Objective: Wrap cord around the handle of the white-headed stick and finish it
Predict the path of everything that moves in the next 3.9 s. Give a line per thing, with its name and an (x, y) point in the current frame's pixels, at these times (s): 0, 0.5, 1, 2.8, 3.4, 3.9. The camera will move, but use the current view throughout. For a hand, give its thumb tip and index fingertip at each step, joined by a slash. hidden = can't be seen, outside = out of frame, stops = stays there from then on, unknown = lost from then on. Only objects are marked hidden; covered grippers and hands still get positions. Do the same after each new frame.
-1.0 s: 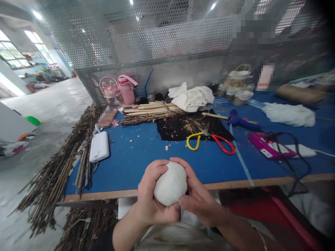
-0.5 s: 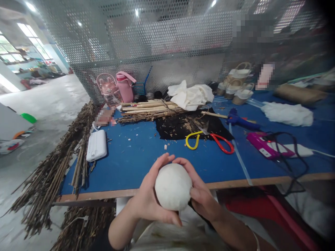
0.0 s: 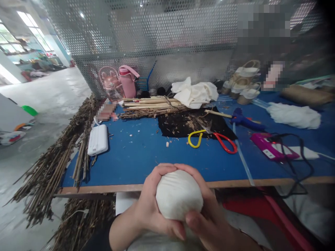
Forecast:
black stick with round white cloth head: (179, 195) (185, 181) (176, 183) (176, 195) (180, 217) (178, 184)
left hand: outside/(178, 172) (182, 207)/(169, 155) (189, 222)/(173, 159) (185, 237)/(176, 169) outside/(192, 195) (191, 192)/(184, 168)
right hand: (193, 218)/(177, 167) (196, 166)/(179, 157) (190, 194)/(178, 163) (190, 170)/(171, 168) (198, 224)/(177, 178) (187, 175)/(176, 161)

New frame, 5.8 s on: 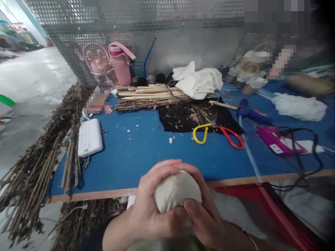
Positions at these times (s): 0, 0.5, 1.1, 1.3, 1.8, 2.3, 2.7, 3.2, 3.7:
black stick with round white cloth head: (177, 192) (178, 184) (177, 187) (175, 172) (183, 185) (190, 206) (191, 189) (184, 191) (196, 180)
left hand: (188, 211)/(182, 171) (197, 234)/(179, 160) (188, 210)/(178, 169) (185, 190)/(173, 156) (198, 224)/(181, 159) (212, 250)/(200, 182) (200, 235)/(190, 161) (203, 240)/(189, 170) (201, 221)/(185, 160)
right hand: (185, 193)/(176, 167) (193, 162)/(173, 162) (186, 192)/(174, 164) (185, 167)/(173, 155) (201, 186)/(176, 158) (207, 199)/(180, 173) (192, 156)/(175, 163) (204, 191)/(177, 163) (206, 157)/(179, 153)

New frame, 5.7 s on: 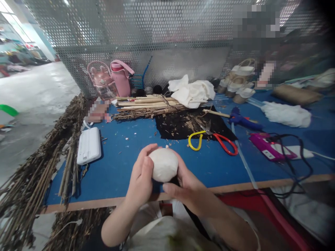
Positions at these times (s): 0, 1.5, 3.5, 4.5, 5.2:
black stick with round white cloth head: (163, 165) (172, 177) (176, 181) (175, 172) (179, 191)
left hand: (154, 163)/(157, 147) (161, 183)/(161, 157) (177, 196)/(170, 166) (174, 187)/(168, 159) (183, 218)/(173, 174)

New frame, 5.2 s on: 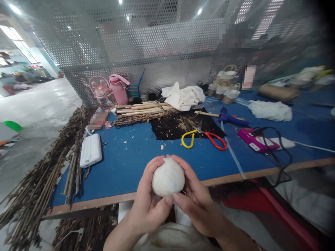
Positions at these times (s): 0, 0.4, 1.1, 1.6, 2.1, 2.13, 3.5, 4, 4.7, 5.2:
black stick with round white cloth head: (168, 178) (166, 172) (164, 164) (169, 171) (166, 170) (167, 171) (165, 187) (166, 171) (166, 170) (163, 174)
left hand: (170, 198)/(163, 165) (166, 179)/(162, 161) (163, 175)/(158, 155) (168, 190)/(160, 158) (164, 184)/(157, 158) (164, 184)/(156, 156) (152, 162)/(160, 163) (171, 187)/(154, 158) (169, 184)/(159, 159) (164, 182)/(157, 162)
right hand: (176, 193)/(174, 161) (172, 175)/(170, 158) (170, 176)/(173, 151) (178, 185)/(173, 153) (168, 184)/(173, 157) (167, 184)/(174, 156) (166, 203)/(176, 172) (174, 186)/(173, 155) (173, 177)/(168, 154) (169, 179)/(165, 157)

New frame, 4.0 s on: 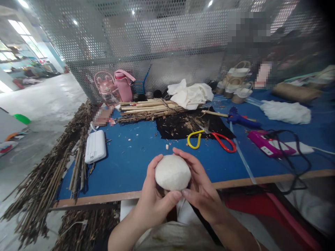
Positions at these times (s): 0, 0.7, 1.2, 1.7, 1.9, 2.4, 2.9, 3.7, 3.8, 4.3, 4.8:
black stick with round white cloth head: (173, 173) (172, 170) (168, 175) (168, 175) (171, 180) (175, 175) (165, 175) (157, 168) (166, 167) (160, 173) (159, 158)
left hand: (177, 190)/(160, 158) (174, 185)/(165, 159) (169, 183)/(163, 162) (166, 186)/(160, 159) (164, 193)/(163, 164) (172, 187)/(165, 160) (167, 199)/(151, 152) (151, 163)/(141, 128) (180, 161)/(169, 136) (181, 150)/(174, 136) (161, 139)/(163, 138)
right hand: (181, 189)/(180, 156) (179, 179)/(174, 154) (175, 181)/(171, 158) (178, 186)/(174, 157) (181, 190)/(177, 161) (184, 184)/(177, 158) (173, 182)/(168, 162) (180, 173)/(171, 164) (178, 171)/(171, 170) (177, 173)/(172, 168) (178, 160)/(170, 154)

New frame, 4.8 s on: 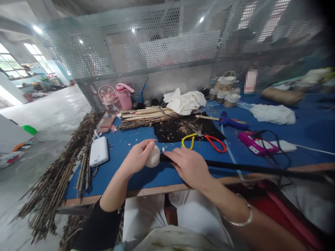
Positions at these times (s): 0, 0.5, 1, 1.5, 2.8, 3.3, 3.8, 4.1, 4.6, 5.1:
black stick with round white cloth head: (154, 157) (143, 172) (138, 175) (134, 170) (171, 185) (170, 185) (167, 178) (166, 181) (169, 185) (150, 163)
left hand: (155, 141)/(159, 141) (155, 176)/(147, 155) (132, 172)/(126, 156) unknown
right hand: (171, 159)/(164, 155) (127, 168)/(129, 147) (122, 181)/(127, 149) (132, 189)/(130, 146) (184, 204)/(180, 222) (181, 201)/(172, 216) unknown

